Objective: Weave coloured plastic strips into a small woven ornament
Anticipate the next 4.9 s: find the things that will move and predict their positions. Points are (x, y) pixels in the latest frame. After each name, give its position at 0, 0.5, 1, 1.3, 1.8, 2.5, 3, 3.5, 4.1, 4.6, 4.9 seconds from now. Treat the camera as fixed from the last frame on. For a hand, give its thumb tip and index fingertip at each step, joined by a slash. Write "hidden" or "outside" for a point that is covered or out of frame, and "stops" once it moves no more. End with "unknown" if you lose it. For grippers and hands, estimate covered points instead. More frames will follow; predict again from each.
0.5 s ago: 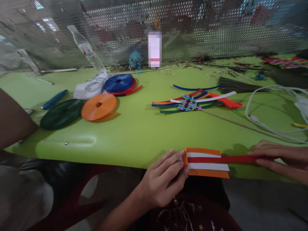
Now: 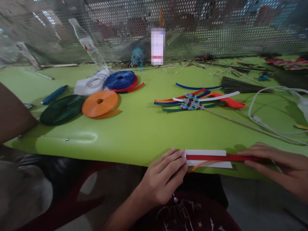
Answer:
bundle of orange, white and red plastic strips: (205, 159) (206, 157) (200, 151) (199, 148) (198, 150) (197, 150) (196, 147) (198, 147) (199, 143) (205, 132) (206, 135)
left hand: (183, 171)/(190, 166) (182, 166)/(190, 161) (181, 160)/(191, 156) (182, 158)/(191, 155) (182, 158)/(189, 158) (182, 158)/(191, 156) (183, 158)/(192, 152) (173, 155)/(180, 149) (183, 144)/(188, 142) (187, 125)/(193, 127) (180, 130)/(184, 130)
right hand: (247, 162)/(239, 154) (225, 187)/(207, 183) (208, 167)/(200, 151) (200, 163)/(198, 144) (195, 165)/(193, 141) (192, 154)/(184, 142) (198, 155)/(188, 143) (195, 156)/(191, 142) (197, 147)/(192, 138) (210, 125)/(203, 128) (206, 122)/(202, 123)

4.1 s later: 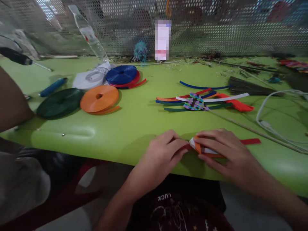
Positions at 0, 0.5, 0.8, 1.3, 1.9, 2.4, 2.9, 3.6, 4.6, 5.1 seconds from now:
bundle of orange, white and red plastic strips: (202, 148) (210, 137) (210, 139) (205, 134) (205, 130) (202, 129) (203, 129) (204, 129) (206, 137) (205, 142)
left hand: (185, 148)/(191, 146) (191, 127)/(198, 130) (182, 132)/(187, 133) (180, 134)/(182, 137) (193, 148)/(198, 142) (194, 152)/(199, 147) (195, 154)/(200, 146) (196, 160)/(199, 155) (196, 165)/(203, 153) (194, 171)/(199, 171)
right hand: (200, 152)/(194, 142) (216, 129)/(208, 132) (211, 125)/(206, 126) (210, 145)/(201, 138) (211, 144)/(201, 137) (209, 146)/(199, 136) (209, 146)/(199, 138) (210, 145)/(199, 139) (215, 158)/(202, 150) (212, 160)/(201, 154)

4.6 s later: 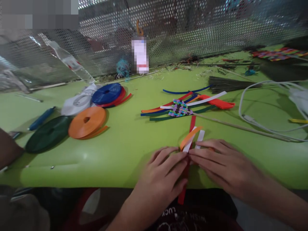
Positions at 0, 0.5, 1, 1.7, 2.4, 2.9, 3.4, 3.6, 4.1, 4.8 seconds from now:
bundle of orange, white and red plastic strips: (191, 142) (191, 148) (192, 150) (193, 150) (190, 148) (190, 149) (191, 149) (188, 148) (187, 147) (186, 142)
left hand: (186, 174)/(190, 160) (184, 182)/(189, 180) (187, 187)/(190, 178) (187, 180)/(195, 172) (186, 178)/(192, 173) (184, 179)/(191, 172) (184, 176)/(192, 167) (185, 177)/(195, 164) (185, 178)/(195, 167) (185, 175)/(195, 161)
right hand: (202, 163)/(189, 156) (201, 165)/(189, 161) (203, 169)/(188, 164) (205, 166)/(196, 165) (206, 166)/(193, 160) (206, 167)/(194, 164) (208, 165)/(196, 162) (208, 165)/(195, 158) (205, 166)/(191, 156) (202, 161)/(189, 149)

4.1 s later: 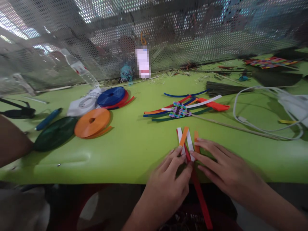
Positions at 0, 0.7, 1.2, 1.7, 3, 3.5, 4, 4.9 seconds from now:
bundle of orange, white and red plastic strips: (187, 145) (185, 141) stops
left hand: (185, 173)/(194, 163) (185, 171)/(194, 158) (185, 171)/(194, 157) (186, 171)/(193, 157) (187, 168)/(193, 154) (187, 157)/(191, 153) (189, 154)/(190, 154) (188, 153)/(191, 153)
right hand: (203, 162)/(191, 153) (201, 157)/(188, 147) (202, 159)/(188, 146) (202, 158)/(190, 148) (202, 159)/(192, 152) (201, 161)/(191, 152) (202, 160)/(189, 152) (200, 160)/(190, 150)

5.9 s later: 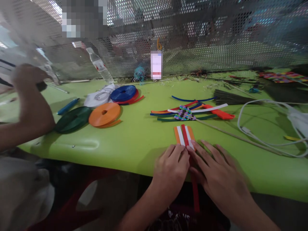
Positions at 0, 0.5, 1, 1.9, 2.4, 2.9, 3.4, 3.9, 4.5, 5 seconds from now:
right hand: (194, 163)/(189, 148) (195, 163)/(189, 147) (196, 163)/(188, 147) (200, 170)/(190, 154) (199, 164)/(191, 152) (199, 165)/(191, 150) (199, 164)/(191, 148) (198, 164)/(191, 148) (194, 168)/(193, 147) (197, 171)/(193, 149)

